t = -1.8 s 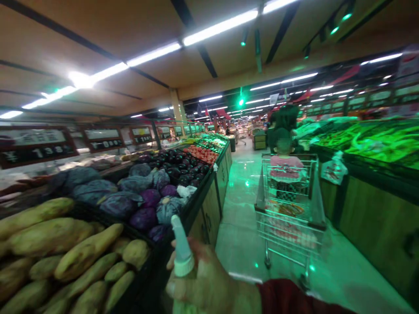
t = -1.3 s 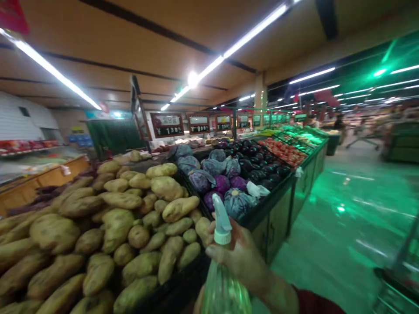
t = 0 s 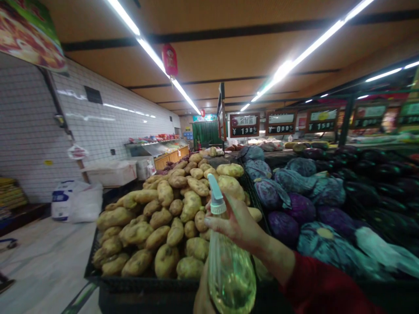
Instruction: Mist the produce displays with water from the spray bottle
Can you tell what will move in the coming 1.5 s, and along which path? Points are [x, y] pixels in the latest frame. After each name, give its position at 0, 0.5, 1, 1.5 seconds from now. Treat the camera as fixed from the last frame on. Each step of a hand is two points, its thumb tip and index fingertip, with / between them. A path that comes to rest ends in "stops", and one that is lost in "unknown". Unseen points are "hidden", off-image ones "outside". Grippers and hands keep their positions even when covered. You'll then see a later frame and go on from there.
clear green spray bottle: [227, 253] [217, 245] [234, 241] [272, 245]
left hand: [230, 291]/[222, 262] [230, 307]/[214, 253] [244, 308]/[226, 242] outside/[267, 250]
right hand: [204, 222]/[209, 208] [195, 211]/[200, 201] [217, 202]/[223, 195] [257, 199]/[263, 193]

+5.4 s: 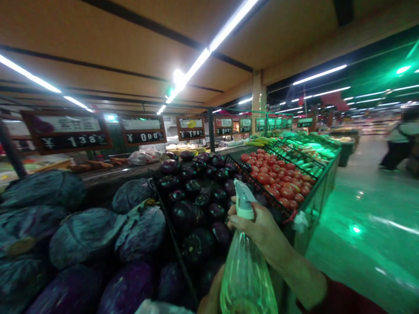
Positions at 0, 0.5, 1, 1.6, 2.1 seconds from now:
clear green spray bottle: [246, 260] [213, 236] [253, 208] [269, 195] [264, 195]
right hand: [230, 215]/[231, 201] [193, 203]/[197, 193] [239, 177]/[236, 175] [255, 170]/[249, 167] [250, 167]/[246, 166]

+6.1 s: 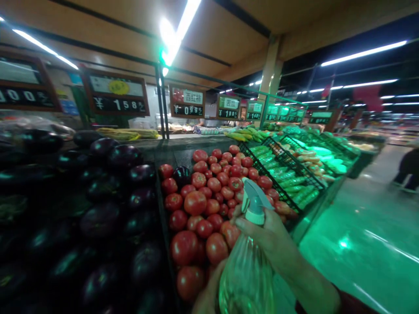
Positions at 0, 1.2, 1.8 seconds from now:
clear green spray bottle: [248, 260] [338, 243] [313, 255]
left hand: [228, 307]/[233, 263] outside/[330, 236] outside/[296, 246]
right hand: [235, 219]/[237, 214] [319, 198]/[308, 194] [290, 211]/[284, 203]

